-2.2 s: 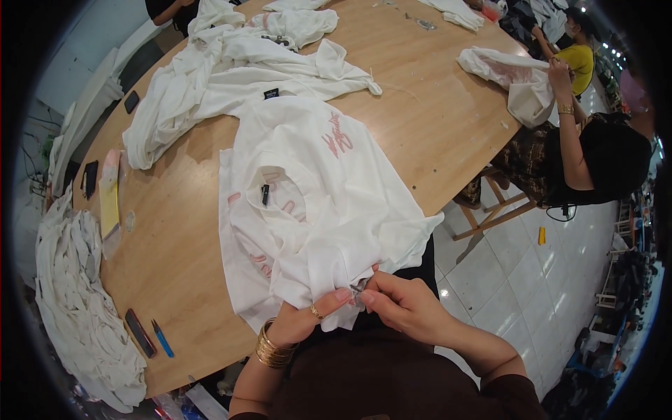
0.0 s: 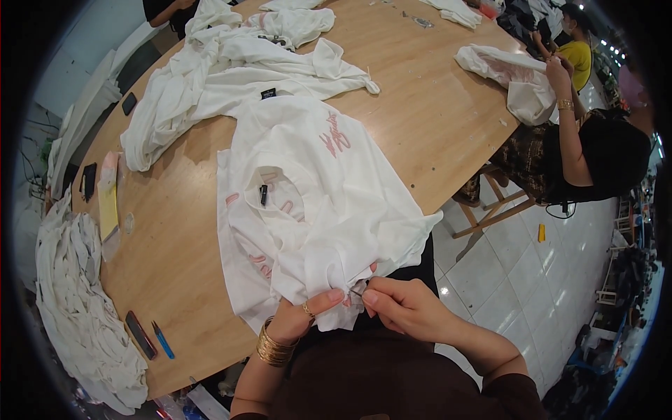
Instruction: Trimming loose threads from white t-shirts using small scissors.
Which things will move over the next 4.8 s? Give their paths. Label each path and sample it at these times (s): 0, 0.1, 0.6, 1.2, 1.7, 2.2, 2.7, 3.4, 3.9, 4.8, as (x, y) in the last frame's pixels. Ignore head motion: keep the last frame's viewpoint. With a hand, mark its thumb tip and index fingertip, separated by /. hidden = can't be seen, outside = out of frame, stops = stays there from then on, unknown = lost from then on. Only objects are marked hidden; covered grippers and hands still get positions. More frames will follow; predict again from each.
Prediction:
small blue thread snips: (360, 293) (361, 289) (389, 275) (400, 263) (400, 273) (370, 303) (361, 294) (358, 291) (358, 292) (361, 286)
right hand: (366, 296)/(374, 312) (366, 290)/(371, 306) (366, 293)/(373, 270) (374, 272)/(385, 259) (379, 280)/(390, 258) (374, 288)/(367, 308) (368, 293)/(367, 300) (365, 292)/(368, 303) (364, 295)/(370, 306) (366, 289)/(366, 304)

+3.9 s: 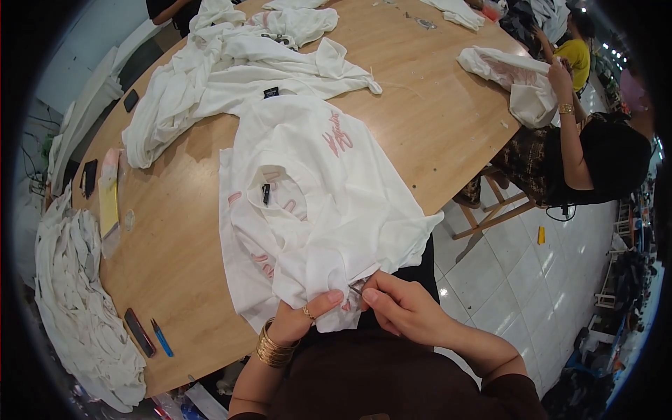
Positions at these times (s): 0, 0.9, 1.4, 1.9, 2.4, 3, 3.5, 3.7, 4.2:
left hand: (335, 295)/(334, 269) (341, 298)/(341, 276) (336, 297)/(338, 277) (332, 298)/(336, 278) (333, 299)/(338, 283) stops

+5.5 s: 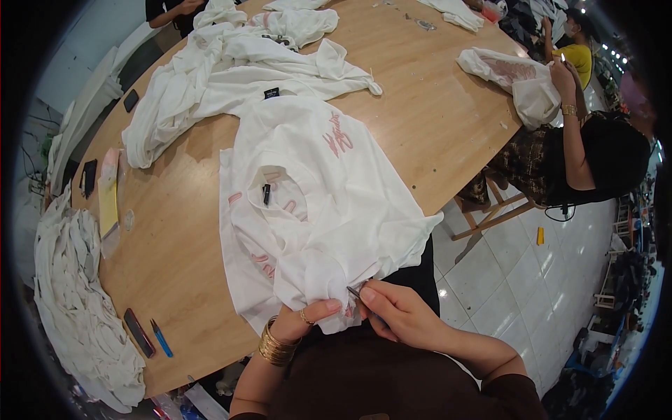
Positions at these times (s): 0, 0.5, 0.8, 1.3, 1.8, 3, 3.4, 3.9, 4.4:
small blue thread snips: (361, 298) (364, 299) (365, 303) (364, 303) (364, 304) (365, 300) (371, 300) (402, 275) (397, 275)
right hand: (364, 292)/(367, 316) (365, 289)/(366, 314) (367, 291)/(371, 316) (365, 292)/(369, 318) (365, 294)/(368, 318) (365, 291)/(368, 316) (369, 287)/(370, 311) (385, 280)/(383, 259) (379, 281)/(390, 262)

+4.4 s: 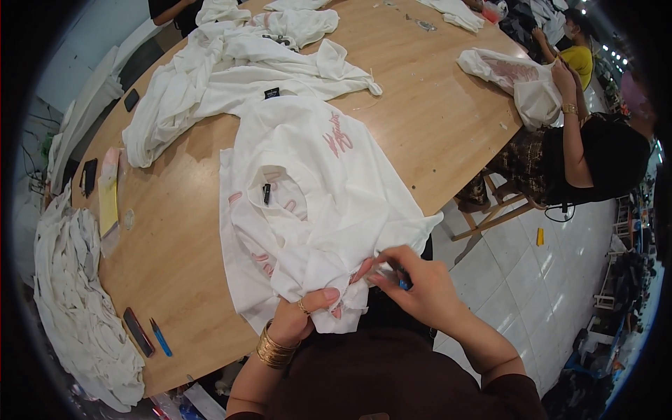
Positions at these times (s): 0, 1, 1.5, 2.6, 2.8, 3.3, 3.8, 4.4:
small blue thread snips: (397, 275) (373, 296) (361, 288) (355, 294) (354, 295) (353, 295) (354, 294) hidden
left hand: (332, 294)/(335, 265) (323, 294)/(331, 280) (324, 300)/(331, 282) (314, 305)/(328, 292) (313, 305)/(327, 292) (315, 307)/(328, 290) stops
right hand: (378, 280)/(390, 262) (373, 281)/(368, 315) (365, 283)/(371, 316) unknown

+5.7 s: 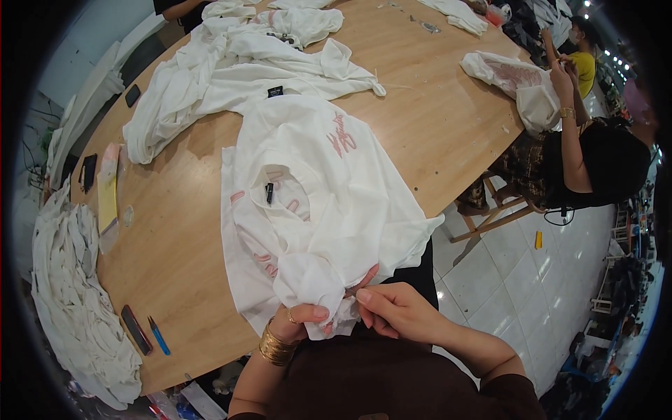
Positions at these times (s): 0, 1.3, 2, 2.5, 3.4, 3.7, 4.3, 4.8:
small blue thread snips: (355, 297) (392, 284) (364, 294) (363, 296) (359, 292) (361, 291) (358, 294) (356, 294)
left hand: (320, 309)/(331, 285) (330, 291)/(331, 267) (327, 296)/(327, 273) (325, 296)/(327, 271) (328, 298)/(327, 278) (327, 299)/(328, 281) (327, 300)/(327, 282) (333, 301)/(331, 287)
right hand: (361, 292)/(372, 324) (378, 288)/(380, 262) (377, 289)/(359, 309) (375, 289)/(359, 312) (366, 289)/(369, 314) (369, 290)/(370, 311) (366, 292)/(368, 316) (364, 292)/(366, 317)

